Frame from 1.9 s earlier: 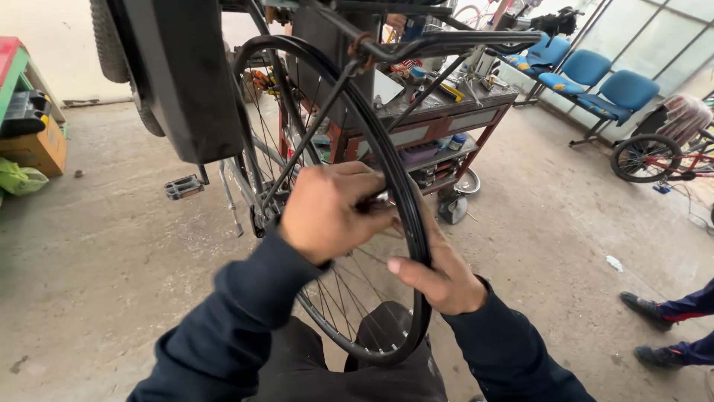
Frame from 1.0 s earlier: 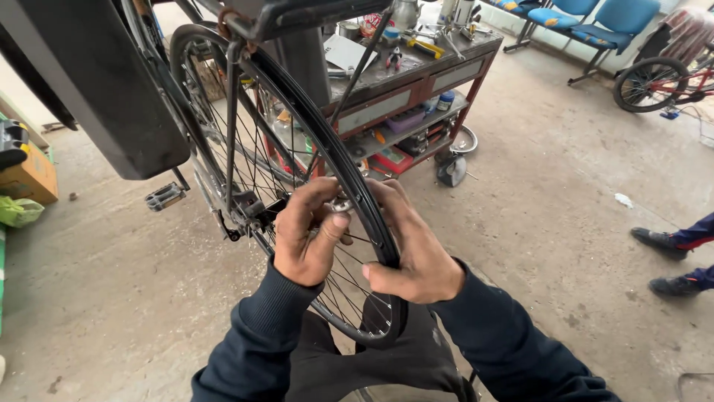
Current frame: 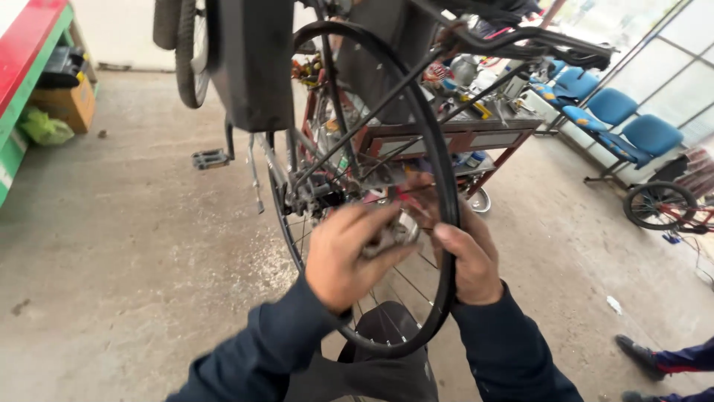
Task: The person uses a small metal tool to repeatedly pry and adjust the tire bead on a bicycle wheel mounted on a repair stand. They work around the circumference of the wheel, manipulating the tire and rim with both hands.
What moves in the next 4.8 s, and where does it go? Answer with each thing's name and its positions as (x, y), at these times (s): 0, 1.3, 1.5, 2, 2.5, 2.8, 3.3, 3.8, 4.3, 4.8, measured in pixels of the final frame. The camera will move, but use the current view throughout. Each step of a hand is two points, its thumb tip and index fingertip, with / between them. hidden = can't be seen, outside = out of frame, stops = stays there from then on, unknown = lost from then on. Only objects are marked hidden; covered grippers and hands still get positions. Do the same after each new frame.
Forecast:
black spoked bicycle wheel: (357, 192) (385, 199) (390, 204) (417, 193) (416, 207) (388, 195) (370, 196) (378, 192) (382, 191) (386, 187)
small round metal spoke wrench: (402, 229) (411, 216) (402, 212) (394, 201) (402, 210) (423, 235) (418, 171) (421, 179) (422, 187) (412, 187)
left hand: (411, 251)/(398, 206) (414, 197)/(426, 198) (402, 194)/(416, 185) (389, 199)/(401, 194) (399, 219)/(400, 194) (420, 249)/(427, 207) (422, 190)/(415, 153) (415, 196)/(424, 166) (416, 182)/(425, 174) (408, 192)/(407, 175)
right hand: (442, 227)/(423, 176) (441, 251)/(445, 208) (443, 236)/(435, 198) (439, 218)/(435, 209) (444, 255)/(441, 221) (437, 210)/(431, 151) (433, 230)/(424, 174) (433, 243)/(440, 165) (435, 237)/(443, 178) (435, 249)/(431, 188)

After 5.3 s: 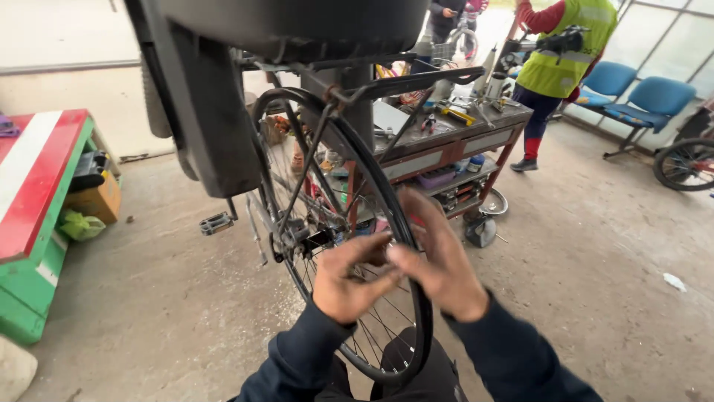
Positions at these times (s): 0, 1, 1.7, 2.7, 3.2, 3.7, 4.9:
black spoked bicycle wheel: (340, 234) (333, 233) (339, 226) (342, 235) (328, 240) (334, 239) (357, 250)
small round metal spoke wrench: (389, 248) (370, 216) (384, 227) (379, 235) (352, 238) (368, 215) (370, 238)
left hand: (396, 274)/(387, 233) (379, 233)/(372, 201) (379, 211)/(388, 199) (376, 224)/(387, 215) (369, 259)/(354, 216) (379, 234)/(366, 202) (369, 234)/(376, 225)
right hand: (393, 253)/(398, 195) (393, 263)/(387, 208) (397, 265)/(403, 215) (421, 257)/(383, 245) (378, 246)/(366, 198) (388, 255)/(383, 213) (406, 249)/(391, 221)

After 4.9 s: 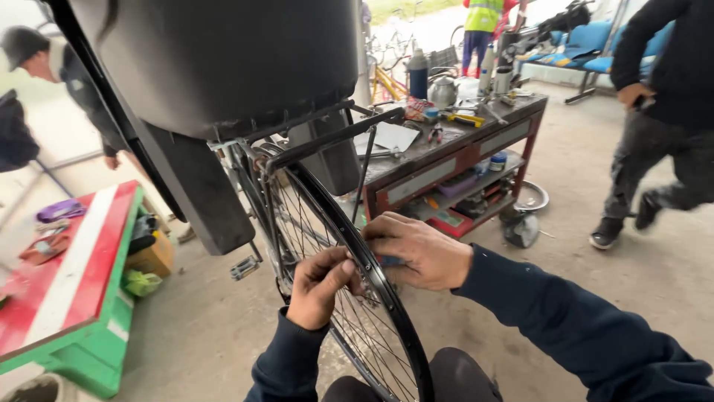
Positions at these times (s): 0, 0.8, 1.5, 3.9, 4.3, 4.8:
black spoked bicycle wheel: (335, 285) (335, 277) (312, 282) (347, 245) (338, 273) (310, 281)
small round metal spoke wrench: (355, 268) (367, 280) (327, 255) (367, 275) (383, 274) (382, 307)
left hand: (351, 265)/(360, 255) (360, 270)/(370, 265) (338, 271)/(315, 243) (363, 299)/(360, 279) (375, 273)/(389, 279) (390, 319)/(381, 296)
right hand: (384, 277)/(363, 251) (376, 319)/(375, 296) (359, 280)/(352, 247) (404, 293)/(392, 271) (428, 285)/(396, 285) (362, 273)/(360, 226)

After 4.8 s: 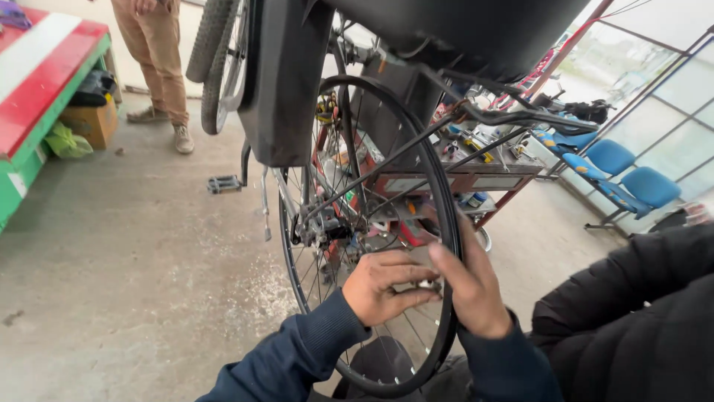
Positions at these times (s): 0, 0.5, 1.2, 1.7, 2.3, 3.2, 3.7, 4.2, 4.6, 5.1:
black spoked bicycle wheel: (368, 232) (362, 229) (359, 225) (365, 227) (384, 234) (395, 244) (393, 245) (375, 236) stops
small round metal spoke wrench: (430, 286) (405, 294) (418, 223) (425, 217) (424, 242) (413, 237) (435, 299) (413, 271) (424, 229) (432, 241)
left hand: (432, 299)/(434, 276) (404, 309)/(404, 289) (415, 220)/(417, 207) (423, 245)/(423, 209) (428, 228)/(435, 228) (410, 222)/(416, 220) (433, 321)/(443, 278) (413, 296)/(413, 249) (429, 251)/(421, 216) (426, 262)/(438, 226)
right hand: (437, 248)/(437, 203) (430, 254)/(426, 209) (431, 261)/(431, 218) (434, 262)/(444, 209) (435, 277)/(446, 240) (467, 259)/(436, 249) (434, 258)/(434, 219) (438, 266)/(433, 223) (440, 267)/(433, 247) (434, 283)/(446, 222)

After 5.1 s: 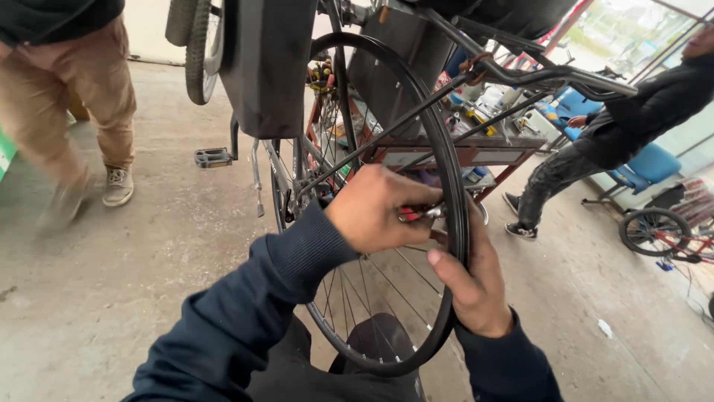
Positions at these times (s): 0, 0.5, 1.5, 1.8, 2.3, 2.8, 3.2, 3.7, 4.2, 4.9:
black spoked bicycle wheel: (370, 203) (371, 204) (393, 210) (392, 212) (411, 214) (372, 208) (372, 206) (389, 207) (413, 222) (393, 224)
small round metal spoke wrench: (435, 211) (436, 219) (430, 224) (431, 250) (410, 242) (424, 200) (428, 193) (432, 213) (416, 223) (392, 214)
left hand: (427, 233)/(441, 194) (437, 204)/(454, 198) (427, 210)/(439, 201) (434, 264)/(437, 229) (411, 260)/(416, 215) (427, 220)/(421, 182) (429, 214)/(424, 177) (424, 229)/(436, 199) (418, 207)/(421, 203) (391, 208)/(402, 204)
right hand: (436, 255)/(450, 190) (444, 261)/(460, 227) (480, 257)/(440, 248) (428, 300)/(434, 271) (436, 269)/(439, 193) (431, 259)/(429, 194) (436, 260)/(429, 205) (433, 273)/(454, 192) (451, 276)/(469, 223) (400, 234)/(423, 223)

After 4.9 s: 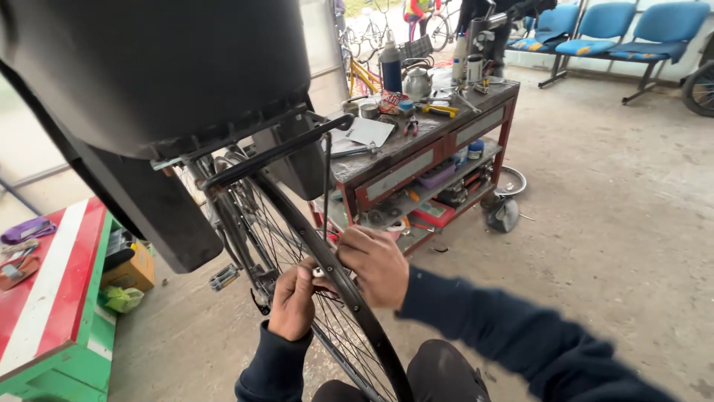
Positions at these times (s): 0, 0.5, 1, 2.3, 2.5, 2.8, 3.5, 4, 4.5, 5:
black spoked bicycle wheel: (312, 285) (309, 289) (313, 287) (293, 288) (290, 286) (292, 292) (317, 292) (310, 293) (312, 291) (342, 286)
small round metal spoke wrench: (318, 272) (325, 267) (338, 291) (308, 257) (320, 266) (326, 271) (329, 290) (332, 286) (340, 295) (322, 321)
left hand: (309, 270)/(328, 257) (313, 268)/(337, 254) (332, 290)/(329, 264) (318, 278)/(301, 247) (330, 275)/(317, 250) (328, 292)/(327, 267) (315, 272)/(335, 248) (324, 287)/(336, 267) (334, 284)/(346, 278) (343, 315)/(333, 284)
right hand: (323, 290)/(342, 268) (355, 318)/(345, 278) (351, 333)/(344, 296) (352, 310)/(342, 253) (348, 320)/(351, 237) (348, 336)/(340, 245) (355, 293)/(330, 262) (349, 296)/(347, 281) (353, 339)/(351, 309) (374, 344)/(359, 279)

